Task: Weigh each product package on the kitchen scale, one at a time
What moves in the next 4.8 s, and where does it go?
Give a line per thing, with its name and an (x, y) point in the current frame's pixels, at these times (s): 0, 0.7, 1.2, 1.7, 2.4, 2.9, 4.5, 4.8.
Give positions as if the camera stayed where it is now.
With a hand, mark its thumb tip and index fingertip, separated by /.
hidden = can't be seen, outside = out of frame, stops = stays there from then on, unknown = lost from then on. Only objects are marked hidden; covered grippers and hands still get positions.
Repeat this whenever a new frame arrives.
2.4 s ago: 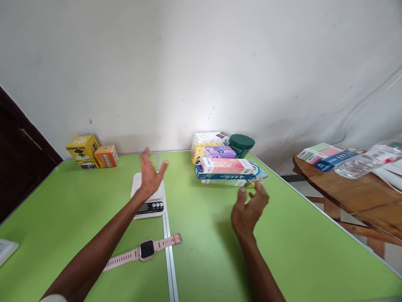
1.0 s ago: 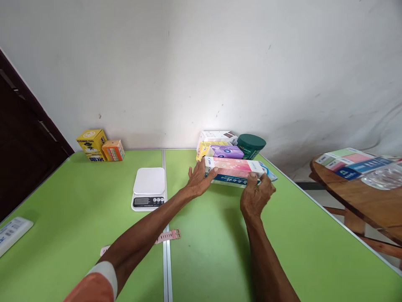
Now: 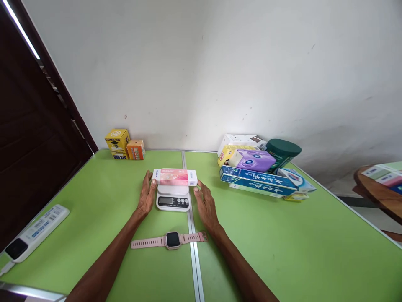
pink and white toothpaste box: (175, 177) (175, 177) (175, 177) (175, 177) (170, 177) (124, 173) (121, 160) (121, 160)
right hand: (195, 188)/(192, 180) (198, 186)/(190, 187) (198, 186)/(190, 187) (201, 186)/(195, 180) (193, 187)/(188, 180) (133, 175)/(136, 172) (178, 196)/(177, 182) (296, 195)/(298, 188)

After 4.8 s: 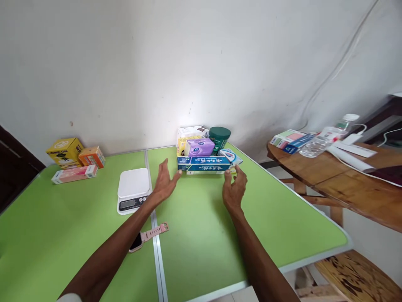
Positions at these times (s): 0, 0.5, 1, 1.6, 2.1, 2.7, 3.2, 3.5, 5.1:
blue toothpaste box: (203, 164) (204, 164) (160, 163) (134, 178) (133, 179) (133, 179) (133, 179) (134, 178) (74, 171)
left hand: (182, 170)/(167, 158) (190, 162)/(184, 162) (139, 163)/(130, 159) (105, 182)/(104, 178) (105, 185)/(106, 181) (105, 186)/(111, 182) (106, 186)/(106, 180) (105, 184)/(106, 178) (50, 167)/(37, 169)
right hand: (227, 170)/(231, 164) (228, 166)/(226, 164) (185, 170)/(185, 162) (158, 181)/(158, 175) (159, 182)/(157, 181) (159, 181)/(155, 184) (160, 181)/(160, 176) (156, 180)/(160, 172) (80, 180)/(90, 165)

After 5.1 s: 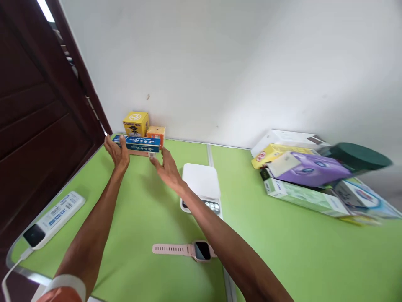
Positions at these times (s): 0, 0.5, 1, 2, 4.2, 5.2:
light green and white toothpaste box: (305, 197) (305, 197) (308, 194) (249, 182) (197, 172) (169, 150)
left hand: (122, 134)/(110, 132) (268, 186)/(247, 167) (303, 183)/(277, 176) (240, 180)/(214, 163) (173, 172)/(164, 160) (143, 149)/(142, 142)
right hand: (150, 159)/(157, 143) (307, 204)/(306, 192) (354, 207)/(338, 200) (290, 200)/(280, 185) (235, 185)/(225, 174) (193, 161)/(191, 148)

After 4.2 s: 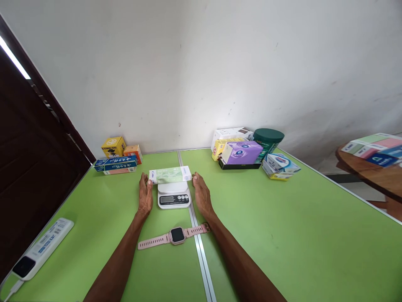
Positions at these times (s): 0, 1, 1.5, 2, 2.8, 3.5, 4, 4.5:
light green and white toothpaste box: (170, 175) (142, 162) (118, 158) (117, 158) stops
purple tissue pack: (242, 154) (242, 154) (242, 154) (242, 154) (245, 152) (209, 151) (170, 170) (170, 171)
left hand: (148, 179)/(143, 172) (120, 165)/(121, 161) (100, 153)/(100, 154) (110, 154)/(100, 152) unknown
right hand: (195, 177)/(192, 172) (156, 165)/(160, 157) unknown

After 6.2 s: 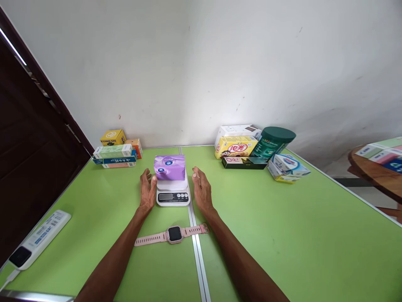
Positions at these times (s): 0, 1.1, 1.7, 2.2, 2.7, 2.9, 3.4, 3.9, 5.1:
purple tissue pack: (170, 167) (139, 169) (105, 173) stops
slim black and white box: (244, 163) (244, 163) (244, 163) (244, 163) (244, 163) (245, 161) (239, 163) (232, 172) (168, 173)
left hand: (157, 175)/(147, 166) (154, 175)/(117, 166) (118, 176)/(86, 174) (124, 171)/(92, 165) (227, 180)/(212, 159) (238, 173)/(223, 154) (237, 175)/(217, 158) (235, 192)/(205, 167) (139, 177)/(140, 174)
right hand: (194, 173)/(189, 168) (151, 190)/(152, 170) (105, 183)/(115, 173) (164, 187)/(162, 177) (259, 164)/(268, 162) (256, 158)/(266, 157) (263, 160)/(254, 163) (268, 173)/(253, 169) (197, 178)/(194, 172)

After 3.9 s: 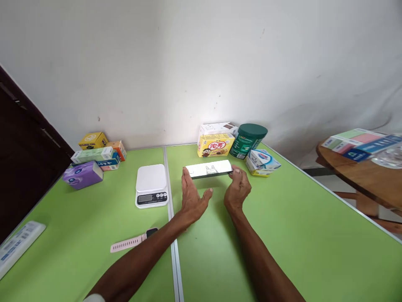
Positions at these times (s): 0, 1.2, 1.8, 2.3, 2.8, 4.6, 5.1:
slim black and white box: (209, 169) (149, 174) (149, 174) (149, 174) (149, 174) (78, 164) (75, 164)
left hand: (210, 189)/(185, 166) (119, 180)/(122, 177) (122, 180)/(127, 179) unknown
right hand: (238, 169)/(228, 166) (175, 178)/(176, 171) (173, 179)/(172, 174) (171, 180)/(171, 174) (171, 179)/(170, 175) (99, 173)/(107, 161) (224, 166)/(227, 162)

